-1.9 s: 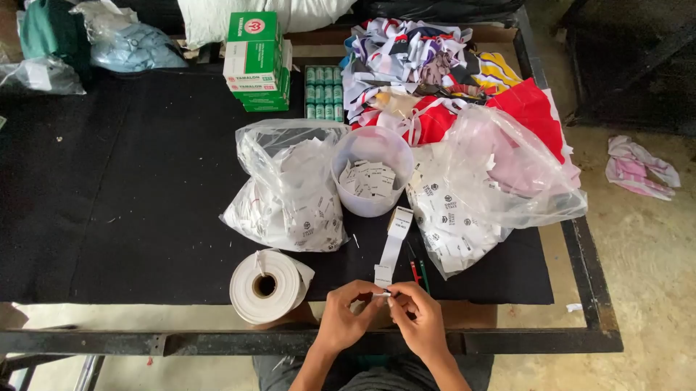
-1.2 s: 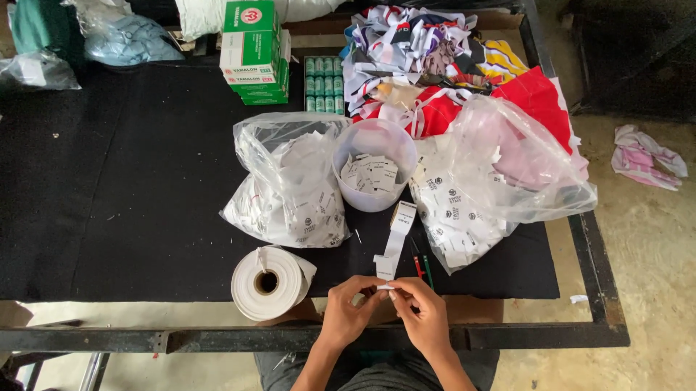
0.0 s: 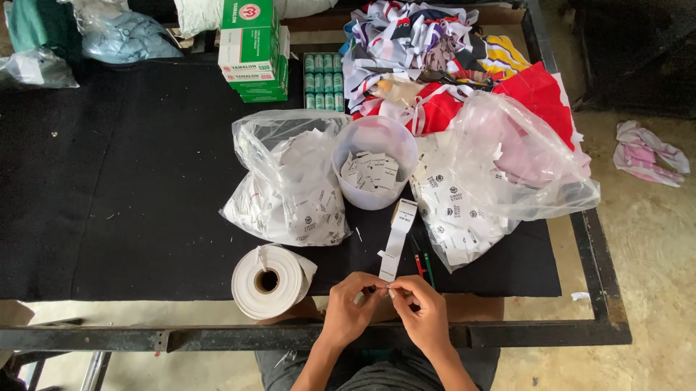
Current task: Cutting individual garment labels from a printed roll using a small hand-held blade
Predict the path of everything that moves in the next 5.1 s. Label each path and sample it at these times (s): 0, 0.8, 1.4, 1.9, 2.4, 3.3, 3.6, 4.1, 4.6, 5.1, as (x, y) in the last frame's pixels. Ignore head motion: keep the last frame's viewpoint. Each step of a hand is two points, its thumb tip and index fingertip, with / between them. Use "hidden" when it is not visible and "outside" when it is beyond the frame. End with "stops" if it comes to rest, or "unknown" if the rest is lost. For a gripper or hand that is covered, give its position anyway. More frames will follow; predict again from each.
right hand: (391, 292)/(387, 287) (392, 291)/(388, 288) (391, 294)/(389, 296) (393, 294)/(391, 296) (393, 294)/(390, 294) (395, 292)/(392, 291) (393, 293)/(390, 291) (393, 294)/(398, 295) (396, 292)/(394, 289) (425, 274)/(427, 265)

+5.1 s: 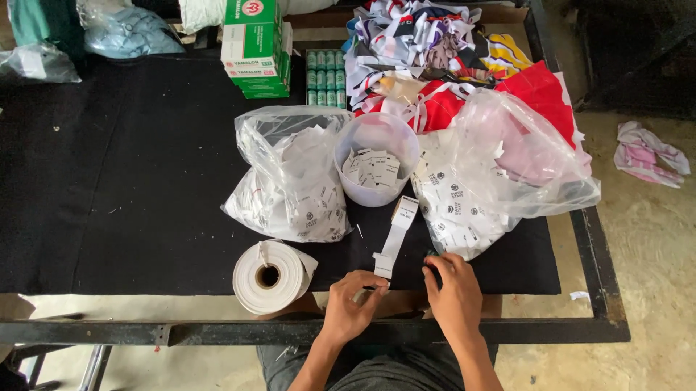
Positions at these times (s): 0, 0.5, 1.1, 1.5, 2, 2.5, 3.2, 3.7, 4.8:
small black thread snips with red and green grips: (431, 256) (431, 262) (400, 290) (399, 293) (396, 292) stops
right hand: (426, 270)/(427, 261) (435, 271)/(433, 267) (395, 297)/(390, 282) (394, 300)/(386, 286) stops

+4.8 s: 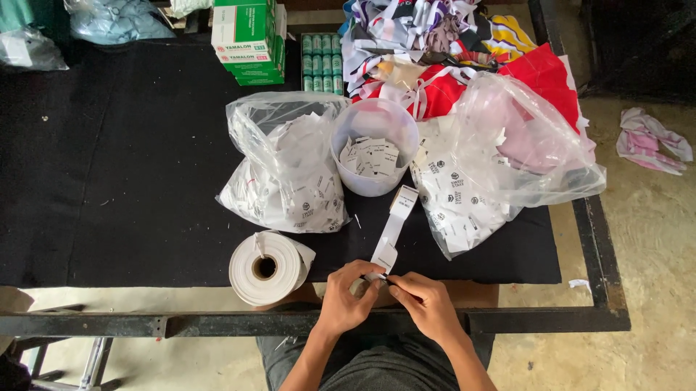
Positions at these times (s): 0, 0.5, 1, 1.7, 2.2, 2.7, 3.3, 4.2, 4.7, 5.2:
small black thread snips with red and green grips: (391, 282) (392, 283) (410, 278) (381, 271) (367, 272) (366, 267) (367, 263) (380, 272) stops
left hand: (377, 280)/(385, 272) (378, 281)/(385, 272) (379, 282)/(384, 254) (379, 280)/(389, 262) (370, 275)/(379, 254) (372, 271)/(382, 259) (367, 271)/(381, 260) (377, 279)/(384, 267) stops
right hand: (391, 290)/(385, 277) (391, 291)/(384, 278) (404, 284)/(401, 263) (397, 278)/(391, 272) (397, 278)/(397, 276) (400, 281)/(400, 264) (420, 266)/(427, 244) (403, 275)/(401, 253) (403, 278)/(397, 262) (401, 279)/(396, 265)

